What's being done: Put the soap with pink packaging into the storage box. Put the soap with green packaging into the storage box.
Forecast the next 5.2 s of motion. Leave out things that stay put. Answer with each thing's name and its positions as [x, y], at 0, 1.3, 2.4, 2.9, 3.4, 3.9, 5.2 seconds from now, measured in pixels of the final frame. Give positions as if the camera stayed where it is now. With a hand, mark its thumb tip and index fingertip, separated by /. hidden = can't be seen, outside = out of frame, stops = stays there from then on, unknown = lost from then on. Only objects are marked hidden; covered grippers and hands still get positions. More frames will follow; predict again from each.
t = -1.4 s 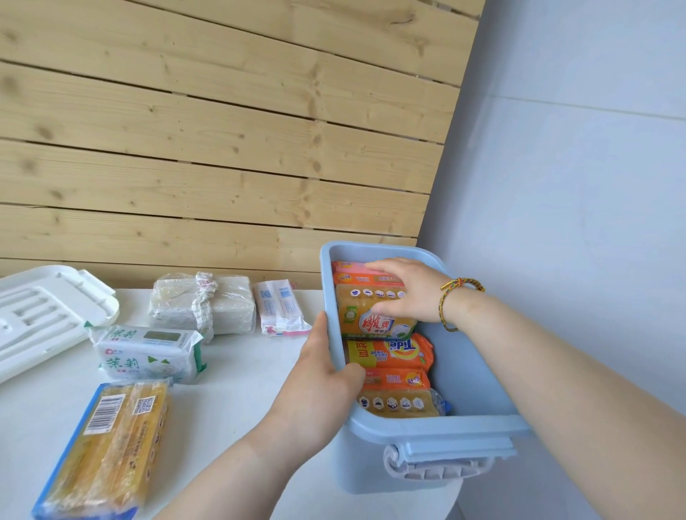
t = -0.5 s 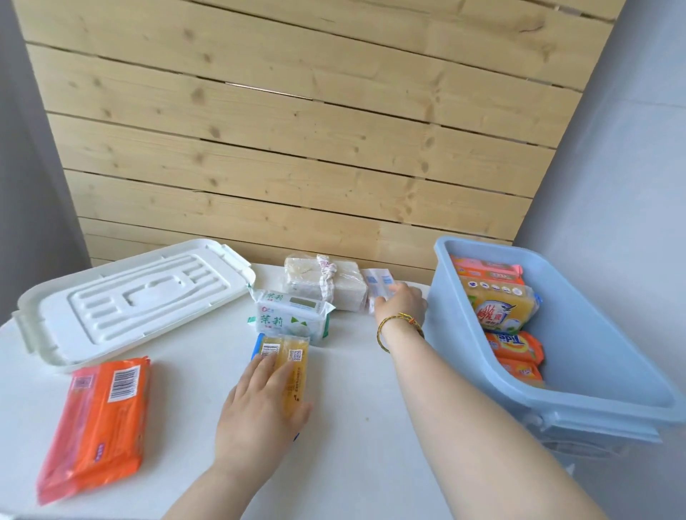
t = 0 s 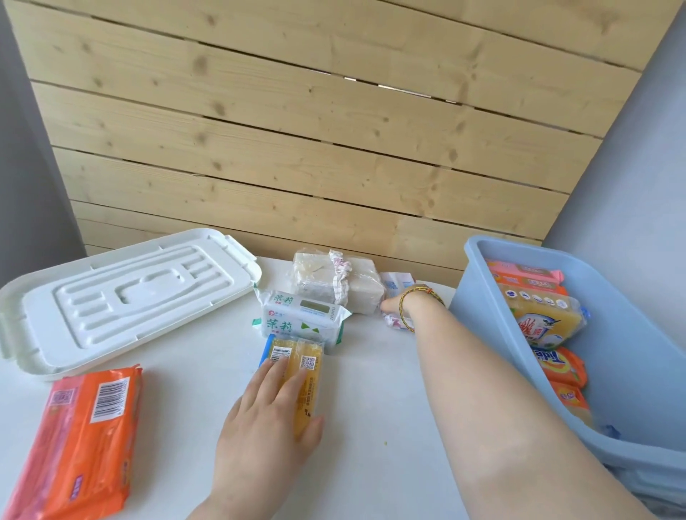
pink and white packaged soap: [398, 292] [654, 324] [586, 381] [599, 401] [613, 423] [606, 420] [601, 408]
left hand: [319, 427]/[310, 408] [615, 270]/[617, 266] [517, 317]/[532, 271] [514, 318]/[535, 272] [512, 319]/[533, 275] [518, 314]/[530, 278] [298, 388]/[271, 344]
right hand: [379, 325]/[392, 313] [630, 316]/[662, 312] [590, 423]/[559, 351] unknown

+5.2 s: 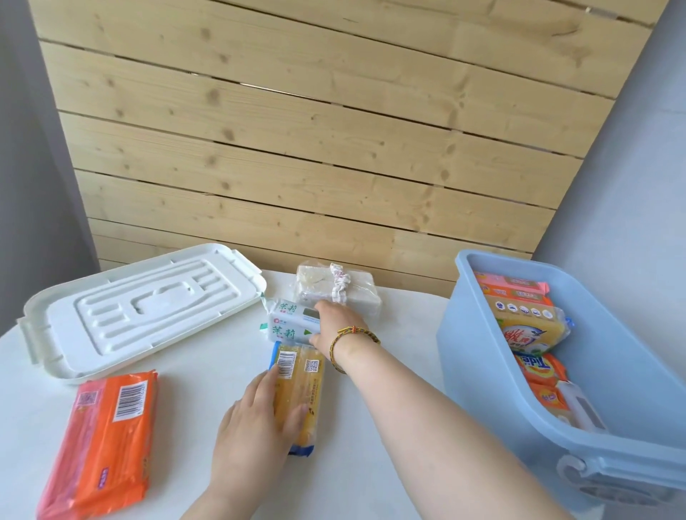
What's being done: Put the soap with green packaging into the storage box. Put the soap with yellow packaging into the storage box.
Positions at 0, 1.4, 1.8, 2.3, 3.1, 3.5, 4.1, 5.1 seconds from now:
green and white packaged soap: [294, 322] [540, 354] [553, 359] [592, 366] [592, 366] [547, 354] [548, 357] [551, 349]
yellow and blue packaged soap: [295, 395] [302, 387] [312, 386] [616, 291] [659, 327] [615, 312] [576, 313] [574, 336]
left hand: [301, 392]/[276, 352] [338, 390]/[285, 346] [318, 400]/[293, 336] [585, 337]/[639, 204] [606, 365]/[642, 228] [543, 347]/[528, 291] [540, 342]/[522, 293] [546, 328]/[515, 300]
right hand: [317, 331]/[317, 308] [532, 357]/[530, 316] [532, 356]/[565, 339] [617, 295]/[601, 292] [632, 325]/[664, 326] [606, 291]/[627, 245] [571, 328]/[578, 291] [525, 300]/[546, 296]

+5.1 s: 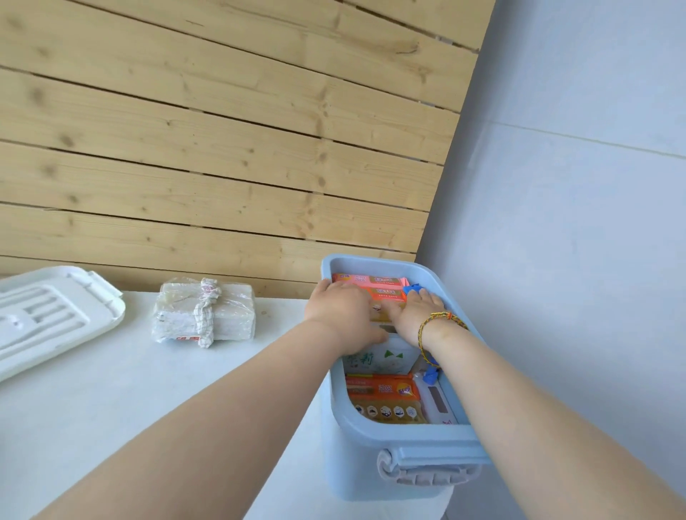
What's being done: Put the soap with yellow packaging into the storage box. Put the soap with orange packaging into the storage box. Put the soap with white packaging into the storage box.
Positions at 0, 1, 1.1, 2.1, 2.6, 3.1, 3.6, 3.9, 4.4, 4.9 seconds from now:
yellow and blue packaged soap: [422, 327] [424, 307] stops
orange packaged soap: hidden outside outside [195, 336] [433, 332] [379, 366] [381, 367] [368, 357] stops
left hand: [389, 324]/[369, 299] outside outside [201, 345]/[149, 270] [382, 324]/[373, 244] [362, 352]/[378, 302] [377, 364]/[376, 303] [333, 316]/[334, 288] [123, 385]/[130, 353] [114, 384]/[136, 350]
right hand: [382, 298]/[408, 292] outside outside [194, 359]/[220, 285] [437, 341]/[414, 293] [388, 357]/[368, 301] [383, 372]/[369, 306] [375, 343]/[372, 286] [189, 342]/[193, 283] [190, 341]/[188, 276]

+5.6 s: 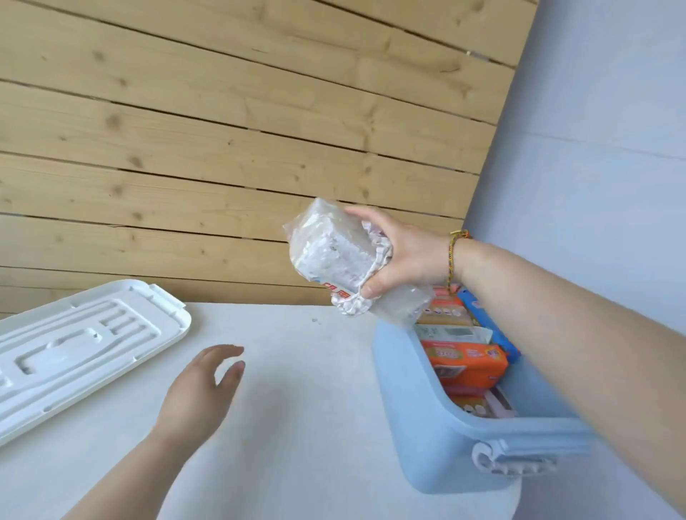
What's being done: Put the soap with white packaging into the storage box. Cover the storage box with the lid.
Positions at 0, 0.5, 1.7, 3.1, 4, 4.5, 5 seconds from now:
white wrapped soap tied with cloth: [356, 263] [536, 356] [517, 381] [482, 394] [489, 386] hidden hidden
white plastic box lid: [70, 348] [70, 348] [70, 348] [70, 348] [70, 348] [22, 354] [31, 337]
left hand: [241, 357]/[246, 342] [463, 307]/[463, 296] [431, 329]/[432, 331] [443, 326]/[432, 301] outside outside outside
right hand: [356, 303]/[337, 211] [536, 398]/[490, 297] [527, 421]/[459, 354] [451, 353]/[442, 319] [169, 349]/[165, 332] [98, 384]/[81, 355] [144, 413]/[115, 388]

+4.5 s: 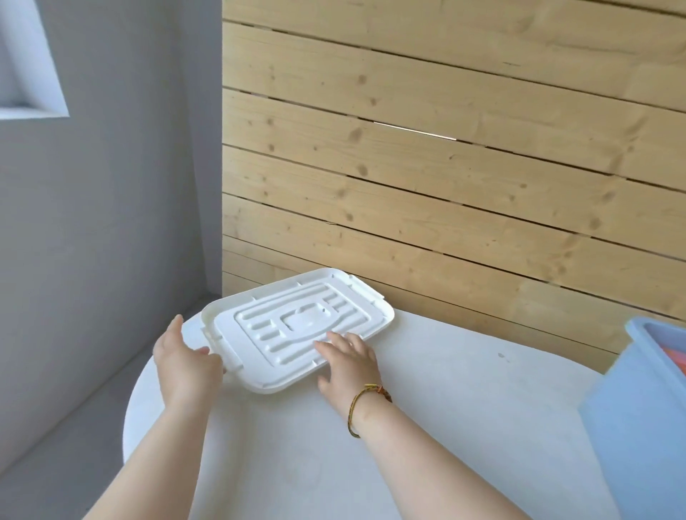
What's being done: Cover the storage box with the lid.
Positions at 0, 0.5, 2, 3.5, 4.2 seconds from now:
white plastic box lid: [299, 325] [311, 306] [609, 374] [454, 309] [436, 296]
blue plastic storage box: [643, 429] [643, 429] [643, 429] [537, 438] [507, 404]
left hand: [205, 360]/[176, 315] [210, 353]/[194, 315] outside [485, 363]/[469, 365] [449, 319]/[441, 315]
right hand: [324, 362]/[311, 332] [358, 402]/[345, 373] outside [615, 403]/[666, 430] [678, 377]/[664, 391]

